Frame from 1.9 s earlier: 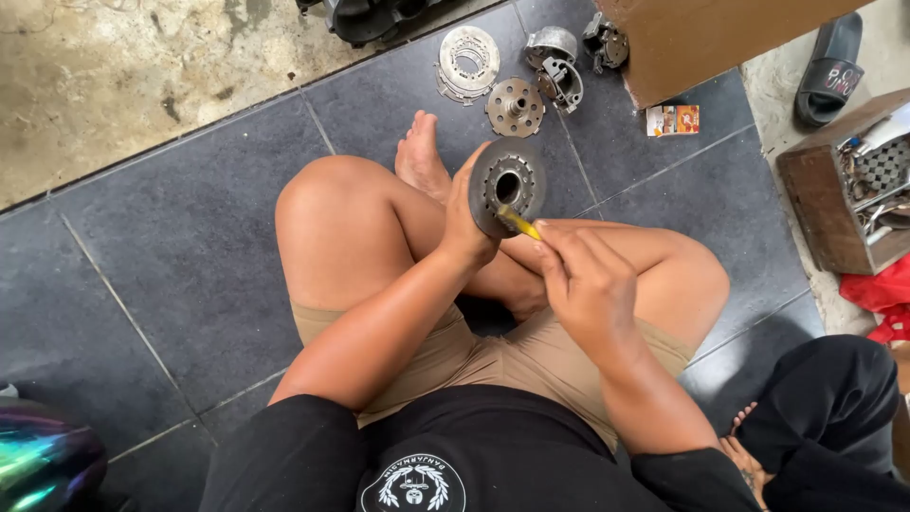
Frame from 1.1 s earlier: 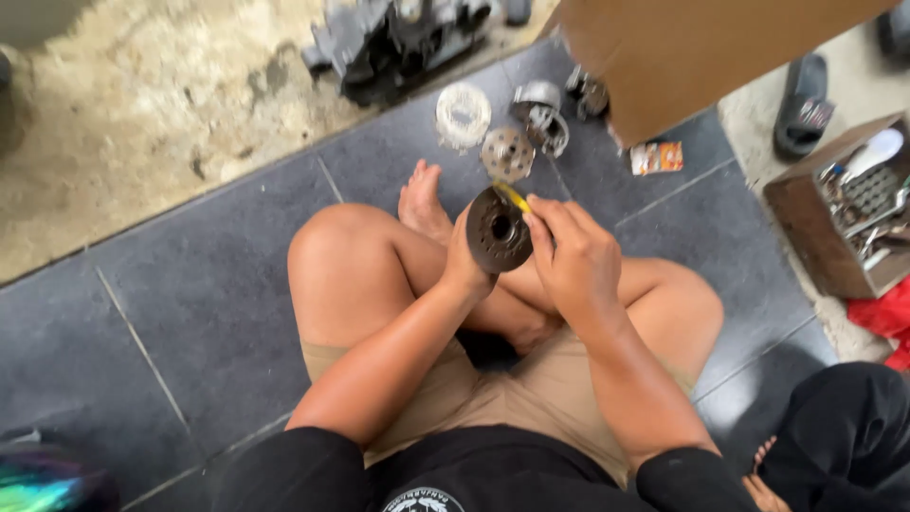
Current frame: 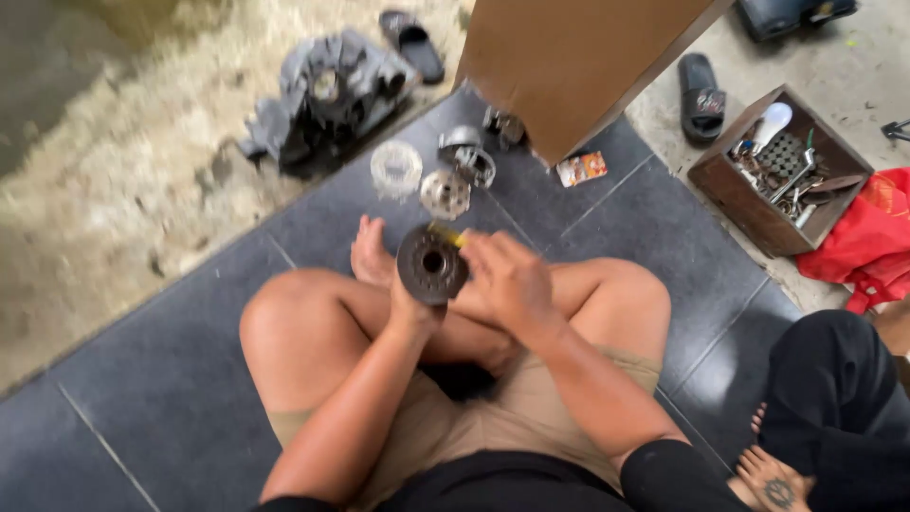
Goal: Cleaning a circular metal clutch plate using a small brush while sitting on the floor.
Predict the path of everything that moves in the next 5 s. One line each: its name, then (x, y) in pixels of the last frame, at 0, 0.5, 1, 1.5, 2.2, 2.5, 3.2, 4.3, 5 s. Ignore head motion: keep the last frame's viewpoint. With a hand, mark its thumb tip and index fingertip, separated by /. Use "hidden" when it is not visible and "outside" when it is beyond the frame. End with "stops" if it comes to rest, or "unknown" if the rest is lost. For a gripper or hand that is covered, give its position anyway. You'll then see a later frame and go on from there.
small yellow-handled brush: (456, 240) (421, 273) (423, 268) (447, 276) (444, 275) (448, 228) (468, 246) (468, 269) (440, 254)
left hand: (406, 248)/(420, 256) (419, 244)/(418, 264) (413, 231)/(431, 219) (440, 238)/(428, 223) (439, 234)/(427, 224) (439, 235)/(427, 225) (443, 235)/(433, 228) (448, 240)/(438, 237) (452, 241)/(443, 241)
right hand: (465, 255)/(465, 245) (425, 284)/(423, 271) (429, 279)/(426, 265) (447, 288)/(446, 276) (450, 285)/(448, 276) (454, 239)/(454, 231) (476, 258)/(476, 249) (477, 283)/(478, 273) (445, 265)/(445, 252)

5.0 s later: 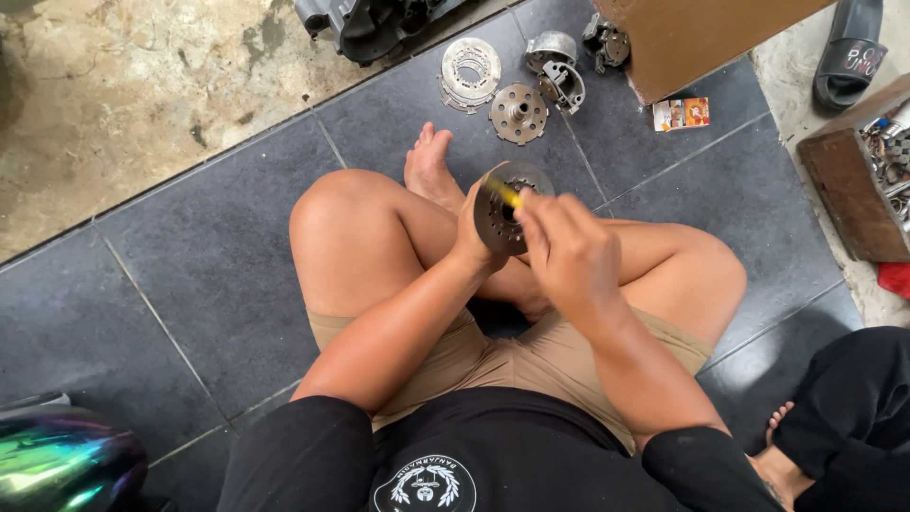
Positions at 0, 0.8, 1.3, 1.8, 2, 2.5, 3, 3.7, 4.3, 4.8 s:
small yellow-handled brush: (513, 201) (516, 231) (508, 221) (504, 209) (554, 197) (499, 219) (512, 234) (517, 207) (535, 198) (533, 232)
left hand: (524, 187)/(513, 185) (513, 184)/(504, 187) (514, 187)/(503, 192) (516, 188)/(506, 197) (514, 187)/(504, 195) (512, 182)/(502, 195) (513, 182)/(503, 197) (519, 181)/(511, 201) (517, 179)/(508, 204) (507, 172)/(498, 200)
right hand: (518, 214)/(519, 199) (516, 241)/(517, 232) (514, 233)/(515, 223) (509, 223)/(510, 209) (562, 215)/(563, 206) (505, 232)/(505, 224) (516, 245)/(518, 235) (523, 223)/(523, 218) (538, 209)/(541, 206) (536, 242)/(539, 235)

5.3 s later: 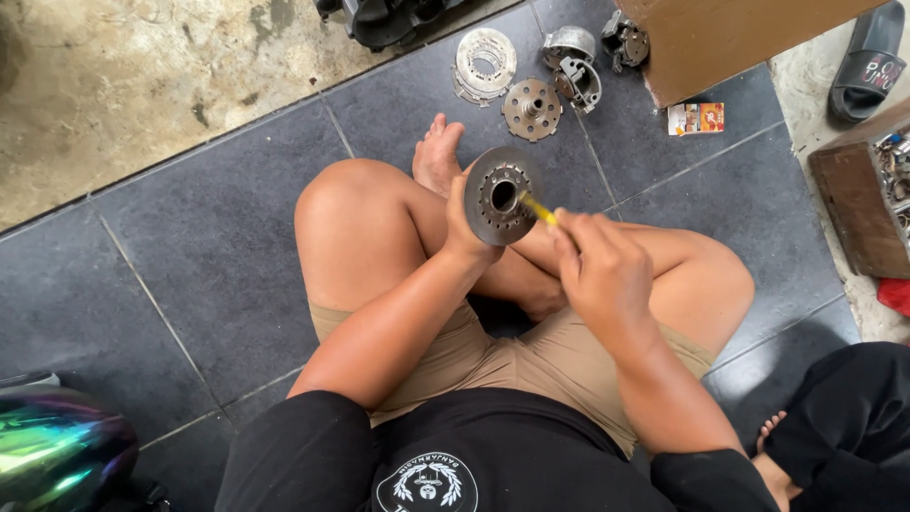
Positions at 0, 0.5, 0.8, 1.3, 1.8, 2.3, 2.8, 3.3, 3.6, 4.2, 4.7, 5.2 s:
round metal clutch plate with gear hub: (503, 196) (506, 202) (518, 204) (517, 198) (519, 200) (512, 197) (514, 207) (521, 211) (519, 207) (518, 206) stops
small yellow-handled brush: (546, 215) (547, 214) (527, 213) (526, 231) (528, 230) (515, 219) (520, 208) (519, 209) (547, 235) (528, 237) stops
left hand: (530, 221)/(507, 168) (489, 171)/(510, 198) (503, 175)/(522, 196) (500, 178)/(508, 203) (500, 179)/(525, 164) (513, 184)/(522, 169) (526, 210)/(529, 182) (535, 211)/(536, 184) (527, 208)/(527, 182) (529, 212)/(529, 188) stops
right hand: (553, 231)/(556, 220) (551, 225)/(552, 217) (531, 224)/(534, 212) (528, 241)/(531, 231) (529, 242)/(535, 230) (518, 232)/(522, 222) (523, 222)/(527, 210) (518, 220)/(526, 212) (549, 246)/(553, 240) (528, 244)/(531, 236) (534, 247)/(539, 241) (530, 248)/(536, 242)

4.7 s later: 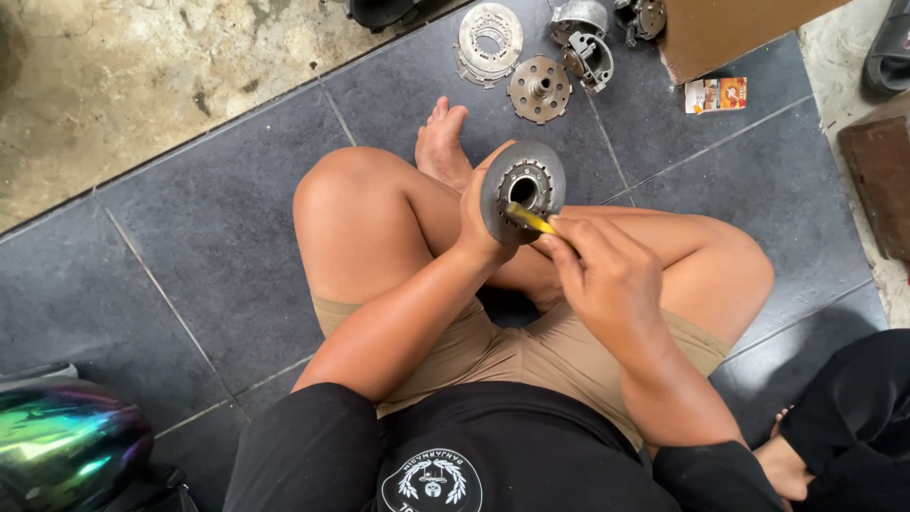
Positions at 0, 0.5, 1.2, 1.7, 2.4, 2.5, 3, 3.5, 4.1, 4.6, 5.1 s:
round metal clutch plate with gear hub: (523, 192) (519, 189) (527, 196) (505, 197) (518, 190) (522, 201) (508, 199) (517, 182) (519, 202) (531, 195) (545, 184)
small yellow-handled brush: (542, 225) (536, 225) (543, 184) (538, 175) (523, 204) (536, 176) (560, 178) (556, 193) (544, 189) (565, 173) (555, 193)
left hand: (536, 198)/(535, 175) (535, 198)/(535, 175) (539, 194)/(536, 178) (507, 175)/(503, 148) (491, 140)/(481, 96) (494, 142)/(486, 98) (518, 154)/(460, 101) (489, 148)/(504, 163) (518, 152)/(531, 149) (526, 180)/(531, 167) (540, 177)/(569, 189)
right hand: (541, 235)/(546, 228) (536, 236)/(544, 229) (543, 198)/(552, 191) (542, 189)/(546, 181) (528, 211)/(530, 205) (538, 194)/(541, 188) (553, 189)/(555, 177) (556, 201)/(553, 189) (543, 196)/(543, 186) (553, 194)/(557, 191) (563, 197)/(562, 195)

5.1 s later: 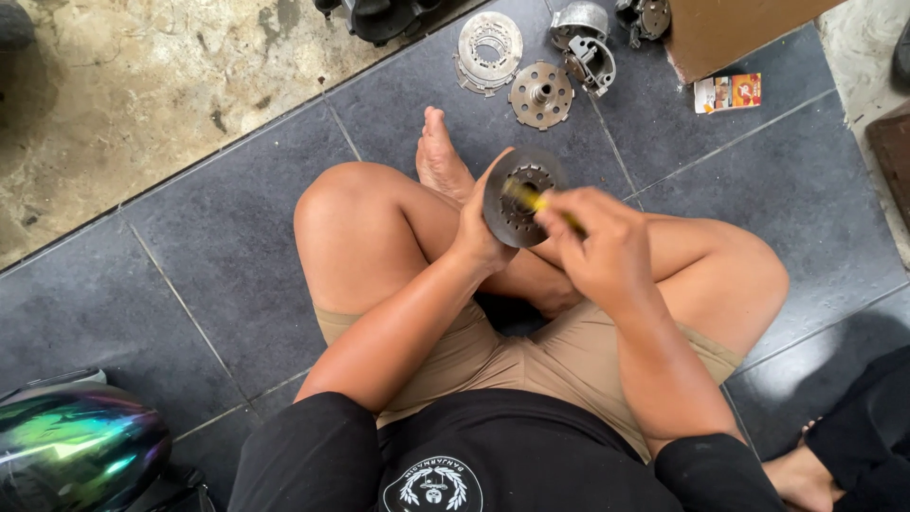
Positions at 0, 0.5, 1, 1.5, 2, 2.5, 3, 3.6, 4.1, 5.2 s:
round metal clutch plate with gear hub: (525, 198) (520, 202) (521, 210) (531, 202) (553, 225) (552, 241) (567, 239) (562, 197) (535, 186) (287, 289)
small yellow-handled brush: (540, 203) (542, 203) (547, 200) (586, 228) (588, 244) (605, 251) (621, 246) (588, 223) (567, 209) (442, 276)
left hand: (519, 191)/(549, 201) (514, 182)/(547, 188) (517, 173)/(550, 176) (523, 179)/(552, 174) (560, 233)/(551, 190) (571, 262)/(560, 213) (574, 264)/(569, 203) (555, 191)/(562, 154) (512, 174)/(533, 158) (248, 306)/(231, 258)
right hand: (548, 208)/(548, 205) (551, 211)/(547, 207) (555, 204)/(552, 199) (597, 239)/(589, 226) (559, 233)/(565, 238) (584, 238)/(583, 249) (583, 243)/(587, 259) (565, 207)/(558, 216) (576, 226)/(565, 199) (480, 298)/(441, 268)

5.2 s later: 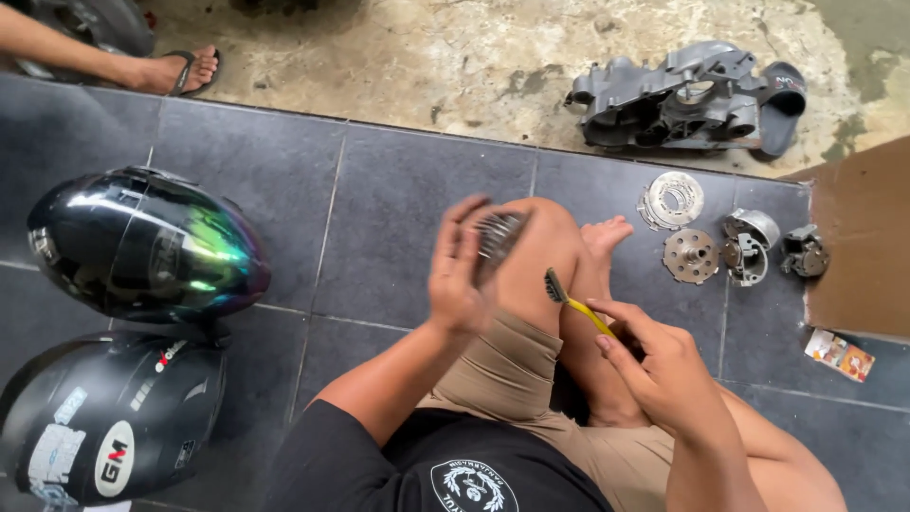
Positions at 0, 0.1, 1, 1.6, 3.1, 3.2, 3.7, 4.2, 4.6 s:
round metal clutch plate with gear hub: (499, 242) (438, 221) (572, 284) (607, 305) (597, 316) (597, 311) (598, 309) (599, 308) (592, 299)
small yellow-handled brush: (586, 311) (593, 315) (599, 324) (630, 341) (617, 340) (614, 340) (616, 336) (616, 333) (612, 326)
left hand: (472, 233)/(482, 199) (404, 219)/(416, 178) (570, 278)/(592, 253) (593, 301)/(620, 272) (600, 294)/(619, 284) (600, 296)/(615, 288) (590, 284)/(614, 295) (593, 288)/(613, 292) (589, 284)/(605, 264)
right hand: (603, 345)/(590, 306) (610, 348)/(594, 311) (613, 351)/(607, 325) (629, 361)/(633, 343) (613, 355)/(610, 343) (613, 354)/(608, 341) (619, 352)/(611, 337) (612, 348)/(607, 329) (607, 341)/(604, 318)

